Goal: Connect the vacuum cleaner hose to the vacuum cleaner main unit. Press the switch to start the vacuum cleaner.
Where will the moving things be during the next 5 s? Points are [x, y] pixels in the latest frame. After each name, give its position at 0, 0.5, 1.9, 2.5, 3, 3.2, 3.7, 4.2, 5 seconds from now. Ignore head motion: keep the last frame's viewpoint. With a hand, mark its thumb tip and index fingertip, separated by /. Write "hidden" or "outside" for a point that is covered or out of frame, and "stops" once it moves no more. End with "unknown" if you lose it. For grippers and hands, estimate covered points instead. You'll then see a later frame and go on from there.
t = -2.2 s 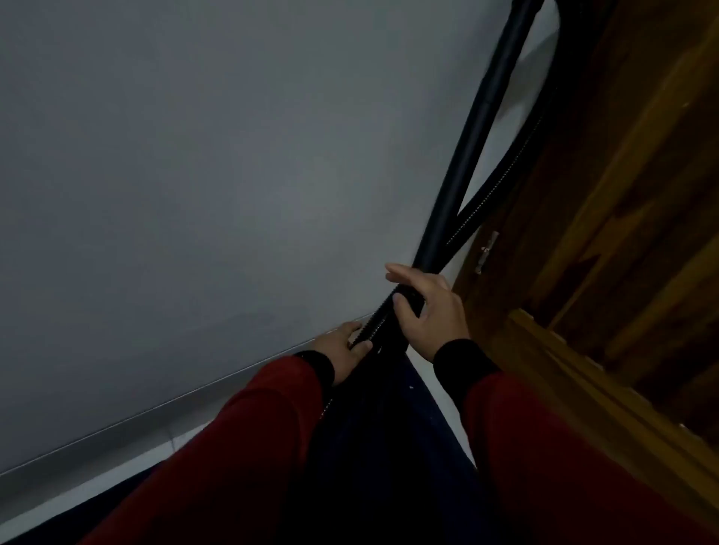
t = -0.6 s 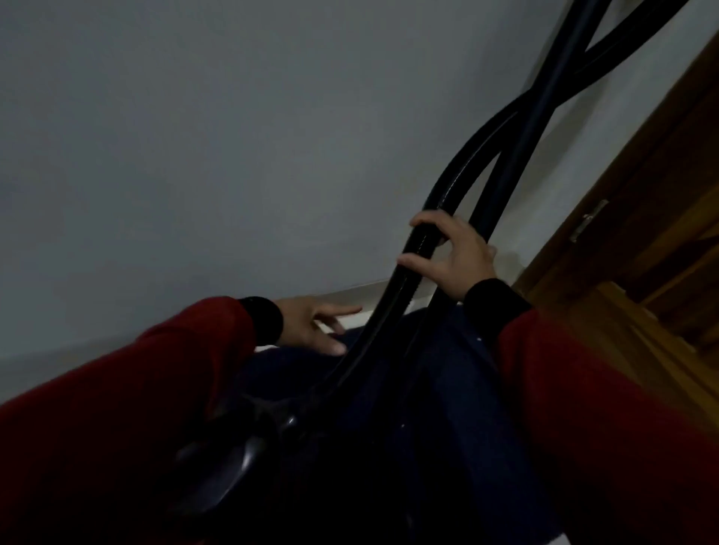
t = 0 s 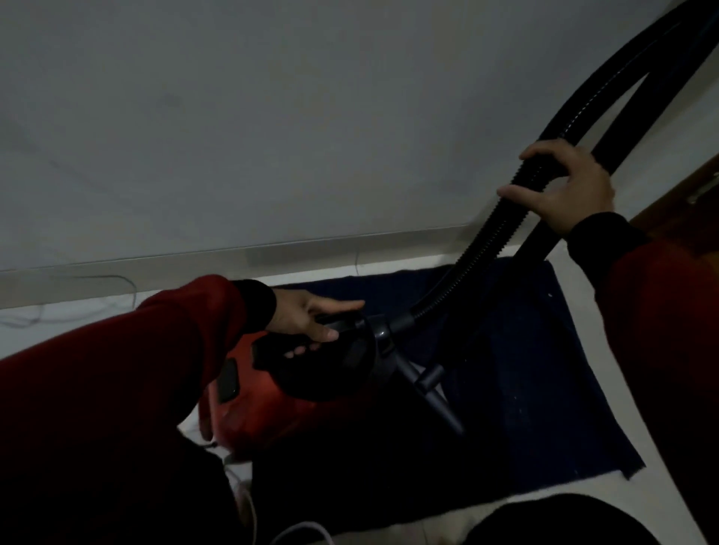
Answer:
red canister vacuum body: [294, 382] [276, 383] hidden hidden outside stops
black vacuum wand with floor head: [601, 163] outside hidden hidden hidden hidden hidden hidden hidden
black ribbed vacuum hose: [545, 152] outside hidden hidden hidden hidden hidden hidden hidden
left hand: [335, 338]/[362, 298] [411, 258]/[446, 200] unknown
right hand: [495, 185]/[514, 159] outside unknown

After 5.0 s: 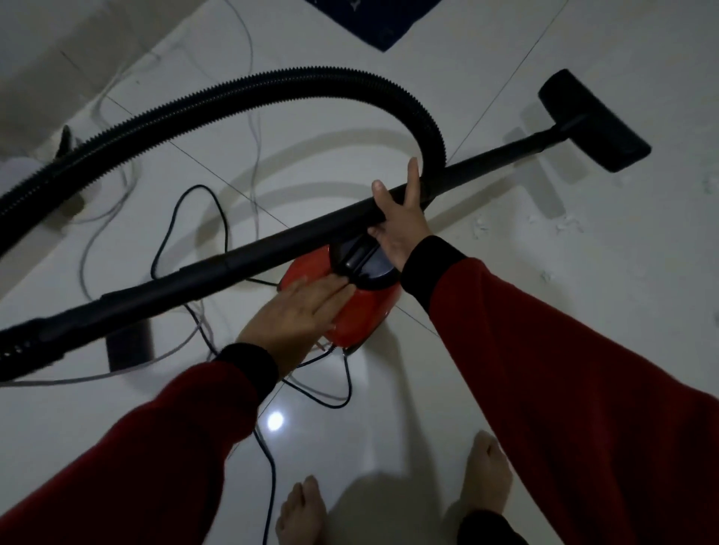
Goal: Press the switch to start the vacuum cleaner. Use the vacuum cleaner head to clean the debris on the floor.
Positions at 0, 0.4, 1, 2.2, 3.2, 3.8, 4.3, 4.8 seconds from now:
black vacuum wand with floor head: [343, 222] [342, 216] [354, 223] [201, 504] [369, 329] [479, 174] [551, 95] outside
black ribbed vacuum hose: [213, 103] [221, 88] [244, 111] outside [66, 16] outside outside outside
left hand: [315, 326]/[343, 285] [324, 309]/[304, 263] [324, 307]/[301, 261] unknown
right hand: [370, 188]/[407, 161] [371, 186]/[409, 163] [366, 193]/[406, 165] [260, 378]/[359, 391] [352, 301]/[412, 288] [448, 168]/[482, 173] [506, 88]/[543, 110] outside/[566, 18]

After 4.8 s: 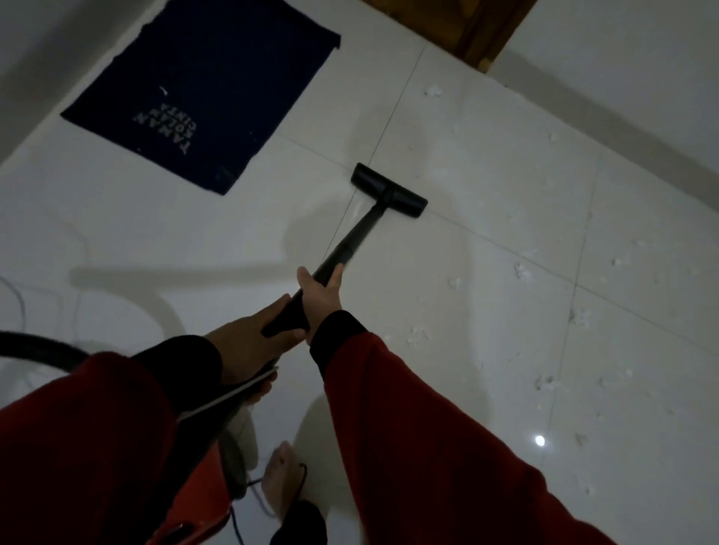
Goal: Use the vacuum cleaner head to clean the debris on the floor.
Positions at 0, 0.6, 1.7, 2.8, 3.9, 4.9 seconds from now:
black vacuum wand with floor head: [324, 275] [392, 145] [470, 68] [427, 173] [432, 414] outside
black ribbed vacuum hose: [36, 348] hidden [404, 175] [203, 193] [132, 338] outside
left hand: [307, 325]/[299, 284] [389, 170]/[380, 158] [478, 93]/[465, 68] [420, 233]/[425, 182] outside/[433, 450] outside
right hand: [296, 268]/[337, 264] [368, 152]/[395, 155] [449, 81]/[467, 81] [400, 184]/[426, 183] [399, 403]/[431, 378] outside

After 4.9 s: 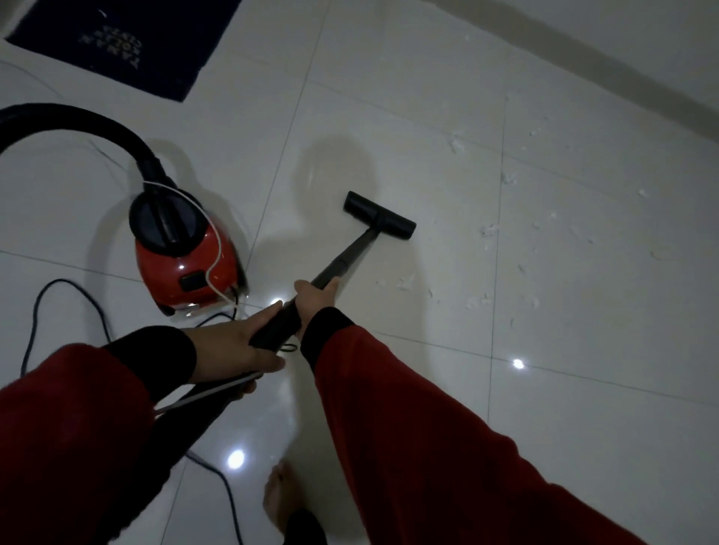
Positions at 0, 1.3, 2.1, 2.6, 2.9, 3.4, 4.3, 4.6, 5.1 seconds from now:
black vacuum wand with floor head: [319, 283] [327, 362] [367, 351] [425, 261] [442, 208] [423, 113] [431, 4] outside outside
black ribbed vacuum hose: [56, 116] outside [104, 213] [220, 178] hidden hidden [395, 67] [405, 47] [416, 24]
left hand: [288, 360]/[293, 296] [263, 472]/[290, 368] [335, 432]/[341, 359] [431, 310]/[410, 268] [457, 243]/[429, 213] [434, 132]/[412, 115] [442, 23]/[433, 30] [442, 8]/[430, 4] outside
right hand: [296, 285]/[337, 277] [297, 354]/[351, 343] [340, 343]/[381, 334] [399, 261]/[427, 257] [418, 214]/[440, 210] [400, 123]/[422, 125] [411, 23]/[430, 26] [421, 5]/[439, 9] outside/[442, 4]

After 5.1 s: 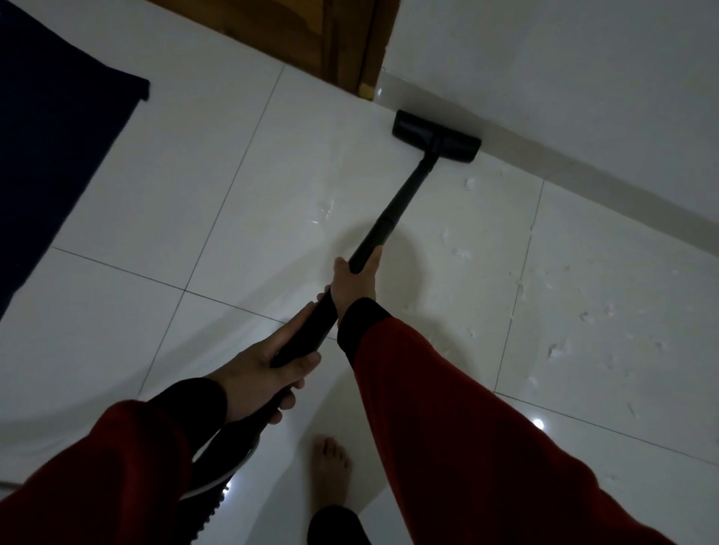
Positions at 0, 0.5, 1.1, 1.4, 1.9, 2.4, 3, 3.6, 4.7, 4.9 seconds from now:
black vacuum wand with floor head: [356, 265] [391, 283] [347, 457] outside outside outside outside outside outside outside
black ribbed vacuum hose: [202, 511] [233, 526] hidden hidden hidden hidden hidden hidden hidden hidden
left hand: [322, 352]/[323, 297] [353, 375]/[351, 318] outside/[294, 522] outside outside outside outside outside outside unknown
right hand: [339, 262]/[379, 248] [372, 280]/[413, 267] [325, 433]/[375, 405] [310, 529]/[364, 491] outside outside outside outside outside outside

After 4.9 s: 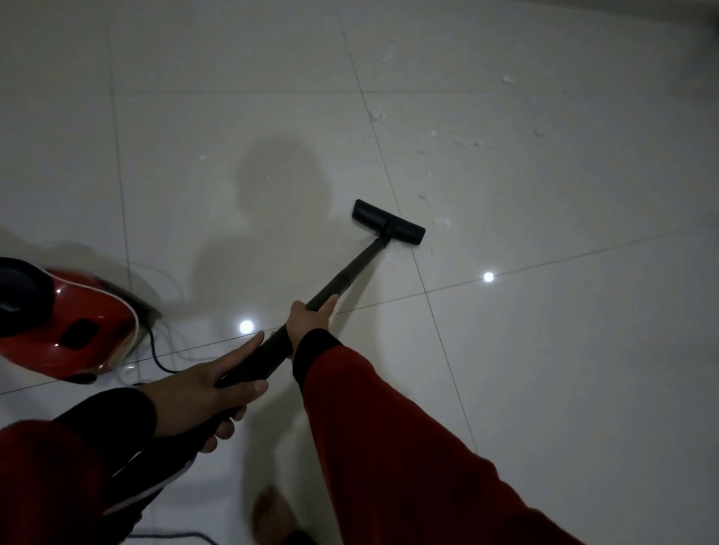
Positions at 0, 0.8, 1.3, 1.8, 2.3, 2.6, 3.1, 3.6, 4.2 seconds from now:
black vacuum wand with floor head: [313, 306] [357, 342] [404, 269] [385, 207] [340, 111] [329, 66] outside outside outside
black ribbed vacuum hose: hidden hidden hidden hidden hidden hidden [294, 66] outside outside
left hand: [281, 392]/[271, 318] [317, 419]/[318, 358] [415, 322]/[382, 284] [397, 242]/[372, 217] [338, 132]/[322, 115] [325, 78]/[312, 65] [325, 1]/outside outside outside
right hand: [292, 308]/[332, 296] [340, 342]/[363, 328] [380, 278]/[407, 265] [363, 221]/[386, 208] [323, 128]/[347, 122] [314, 83]/[336, 81] [313, 18]/[332, 18] outside outside

